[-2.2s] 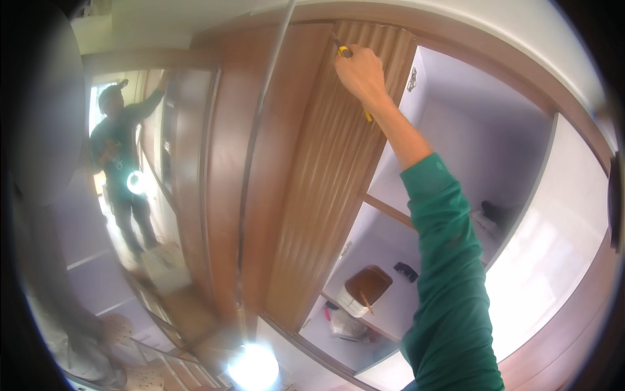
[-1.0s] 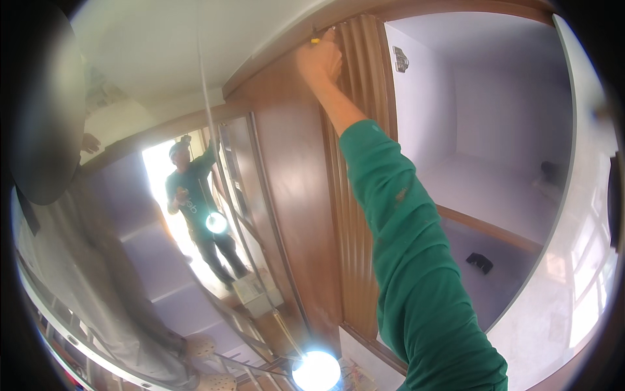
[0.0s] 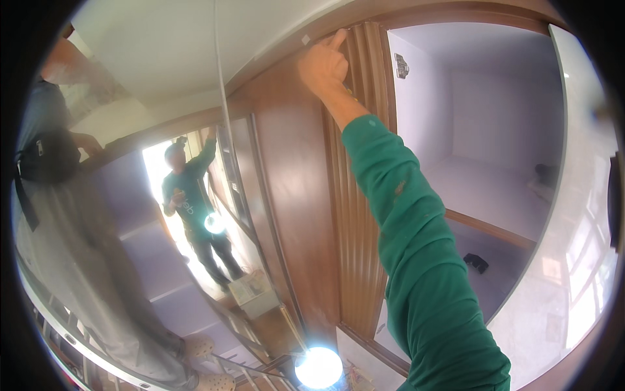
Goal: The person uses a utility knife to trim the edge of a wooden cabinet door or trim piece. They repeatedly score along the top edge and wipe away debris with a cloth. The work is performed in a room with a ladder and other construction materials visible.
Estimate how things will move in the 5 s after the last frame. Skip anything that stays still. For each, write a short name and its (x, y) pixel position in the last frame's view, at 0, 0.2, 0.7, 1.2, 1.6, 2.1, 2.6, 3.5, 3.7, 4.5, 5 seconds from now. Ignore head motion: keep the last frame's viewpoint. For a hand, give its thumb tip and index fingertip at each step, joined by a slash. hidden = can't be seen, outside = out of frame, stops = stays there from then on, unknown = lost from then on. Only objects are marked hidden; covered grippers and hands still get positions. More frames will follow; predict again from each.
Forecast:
yellow and black utility knife: (311, 45) (310, 43) (310, 41) (301, 49) (313, 76) (375, 311) (391, 335) (415, 341) (425, 336) (417, 332) (406, 318)
crumpled beige cloth: hidden hidden hidden hidden hidden outside outside (371, 366) (385, 363) (353, 359) (368, 348)
cream and brown putty lump: hidden hidden hidden hidden hidden (277, 381) (320, 352) (366, 328) (382, 325) (336, 328) (364, 315)
left hand: outside outside outside outside outside (275, 390)/(271, 373) (312, 369)/(307, 343) (358, 334)/(354, 326) (376, 336)/(371, 326) (334, 333)/(326, 324) (359, 327)/(351, 309)
right hand: (309, 59)/(336, 43) (308, 57)/(337, 39) (308, 55)/(335, 40) (300, 62)/(326, 46) (306, 75)/(327, 65) (355, 297)/(356, 289) (375, 330)/(382, 307) (380, 343)/(392, 326) (392, 337)/(404, 320) (389, 333)/(394, 318) (381, 322)/(382, 297)

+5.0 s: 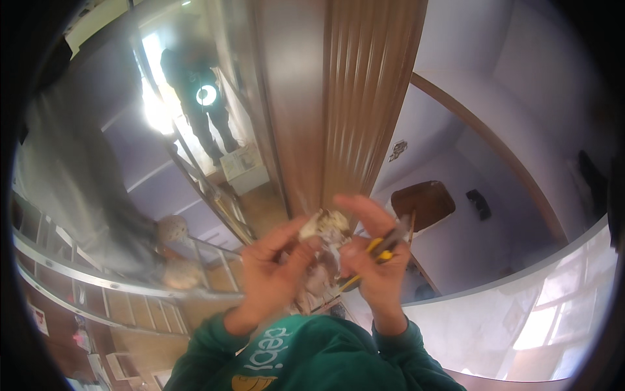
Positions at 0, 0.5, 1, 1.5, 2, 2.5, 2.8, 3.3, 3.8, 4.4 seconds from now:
yellow and black utility knife: (379, 252) (392, 259) (386, 272) (407, 268) (416, 263) (358, 280) (349, 290) (408, 239) (378, 250) (359, 260)
crumpled beige cloth: (320, 274) (329, 259) (336, 245) (354, 224) (354, 270) (312, 293) (296, 298) (282, 290) (294, 261) (302, 270)
cream and brown putty lump: (326, 227) (382, 249) (365, 276) (394, 267) (401, 254) (337, 271) (320, 278) (309, 271) (326, 225) (329, 237)
left hand: (315, 242)/(312, 214) (322, 245)/(314, 202) (326, 209)/(342, 201) (358, 214)/(367, 196) (365, 266)/(367, 247) (327, 273)/(334, 257) (303, 279)/(311, 266) (292, 278)/(301, 263) (312, 244)/(320, 214) (319, 234)/(327, 227)
right hand: (343, 246)/(356, 209) (371, 250)/(375, 236) (356, 291)/(348, 230) (389, 276)/(382, 222) (389, 255)/(393, 236) (330, 279)/(328, 250) (323, 290)/(324, 259) (371, 225)/(386, 203) (339, 235)/(360, 203) (316, 249)/(324, 212)

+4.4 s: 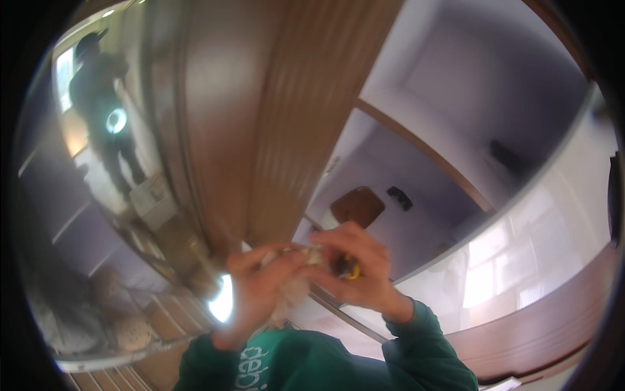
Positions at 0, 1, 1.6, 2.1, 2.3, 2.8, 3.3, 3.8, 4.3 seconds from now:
yellow and black utility knife: (350, 269) (439, 134) outside outside outside (433, 2) (421, 17) (409, 38) (398, 61)
crumpled beige cloth: (288, 295) (246, 322) (236, 321) (236, 320) (239, 321) (240, 328) (240, 332) (240, 332) (238, 339)
cream and brown putty lump: (309, 257) (270, 322) (259, 322) (259, 321) (260, 322) (261, 327) (261, 330) stops
left hand: (295, 257)/(297, 248) (250, 318)/(254, 307) (242, 319)/(248, 310) (243, 319)/(247, 310) (243, 321)/(248, 311) (240, 325)/(249, 316) (241, 327)/(248, 318) (241, 328)/(247, 316) (240, 331)/(246, 321)
right hand: (301, 271)/(309, 235) (441, 126)/(428, 111) outside outside outside outside outside/(415, 2) (407, 13)/(406, 24) (393, 38)/(393, 43)

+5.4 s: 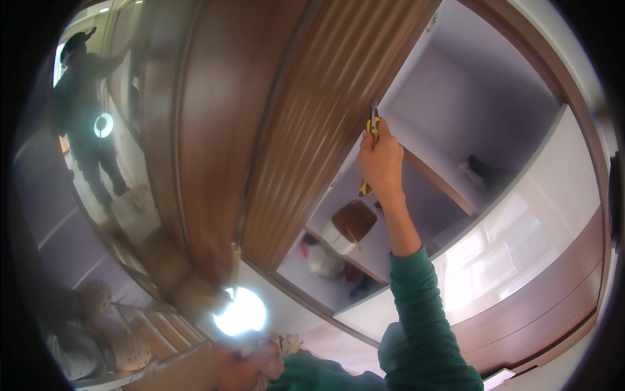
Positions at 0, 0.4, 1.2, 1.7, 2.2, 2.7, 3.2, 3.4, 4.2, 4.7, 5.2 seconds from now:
yellow and black utility knife: (371, 145) (360, 163) (340, 190) (382, 145) (389, 136) (375, 142) (380, 145) (375, 145) (371, 149) (356, 174) (374, 144)
crumpled beige cloth: (270, 362) (271, 365) (274, 369) (285, 365) (285, 365) (284, 365) (284, 364) (283, 364) stops
cream and brown putty lump: (289, 344) (290, 345) (293, 347) (307, 344) (305, 343) (304, 343) (303, 341) (303, 341) (299, 341) stops
left hand: (271, 348)/(270, 336) (273, 349)/(272, 337) (278, 351)/(277, 339) (289, 347)/(289, 336) (290, 346)/(288, 334) (288, 345)/(286, 335) (287, 345)/(285, 333) (287, 345)/(285, 333) (286, 345)/(283, 333) stops
right hand: (370, 135)/(380, 123) (357, 155)/(368, 141) (336, 187)/(347, 172) (383, 135)/(382, 125) (388, 120)/(385, 112) (376, 143)/(378, 127) (383, 136)/(382, 121) (379, 138)/(376, 122) (374, 147)/(373, 131) (362, 169)/(359, 152) (376, 142)/(376, 125)

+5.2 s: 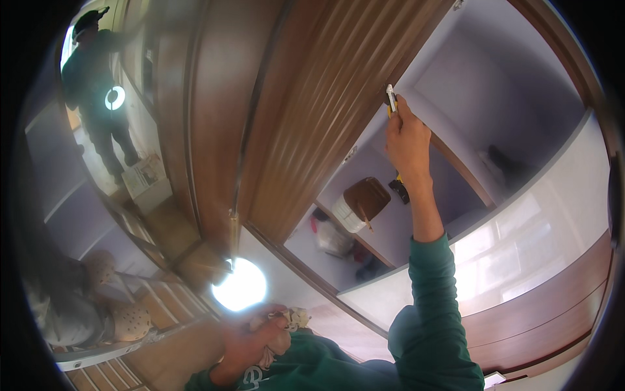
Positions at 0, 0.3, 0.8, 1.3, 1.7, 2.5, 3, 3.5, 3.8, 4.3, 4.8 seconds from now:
yellow and black utility knife: (394, 119) (387, 130) (397, 114) (384, 118) (374, 128) (362, 159) (407, 113) (392, 127) (409, 118) (397, 118) (374, 153)
crumpled beige cloth: (275, 341) (275, 340) (269, 344) (264, 343) (260, 343) (263, 341) (264, 336) (263, 336) (265, 338) (268, 340) (275, 347)
cream and brown putty lump: (297, 319) (297, 318) (293, 320) (287, 320) (282, 319) (285, 318) (286, 314) (285, 315) (287, 317) (290, 319) (295, 325)
right hand: (396, 116)/(397, 100) (390, 127)/(391, 111) (401, 108)/(409, 88) (386, 109)/(402, 93) (372, 125)/(391, 108) (361, 152)/(379, 128) (408, 106)/(413, 85) (396, 130)/(397, 104) (412, 115)/(413, 92) (401, 123)/(401, 96) (380, 163)/(377, 137)

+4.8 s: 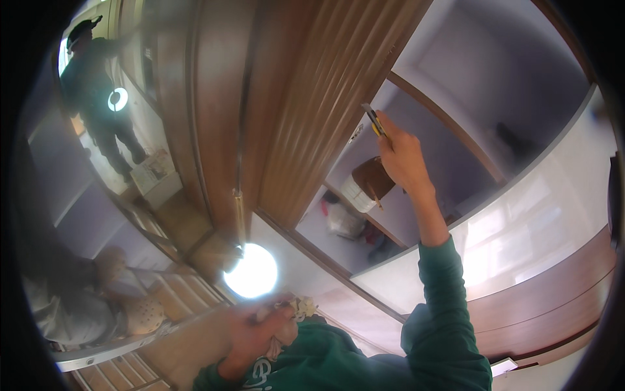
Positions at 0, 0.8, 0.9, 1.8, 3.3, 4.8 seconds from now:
yellow and black utility knife: (379, 130) (365, 252) (359, 254) (389, 87) (413, 86) (401, 94)
crumpled beige cloth: (284, 330) (323, 258) (314, 259) (282, 305) (283, 305) (290, 307)
cream and brown putty lump: (305, 307) (346, 211) (338, 214) (294, 272) (296, 270) (303, 270)
left hand: (288, 310)/(287, 296) (330, 227)/(323, 213) (324, 229)/(316, 217) (275, 284)/(272, 271) (277, 282)/(275, 271) (288, 282)/(288, 271)
right hand: (386, 139)/(381, 114) (372, 265)/(361, 228) (366, 269)/(355, 233) (388, 86)/(404, 65) (414, 90)/(414, 68) (408, 100)/(399, 80)

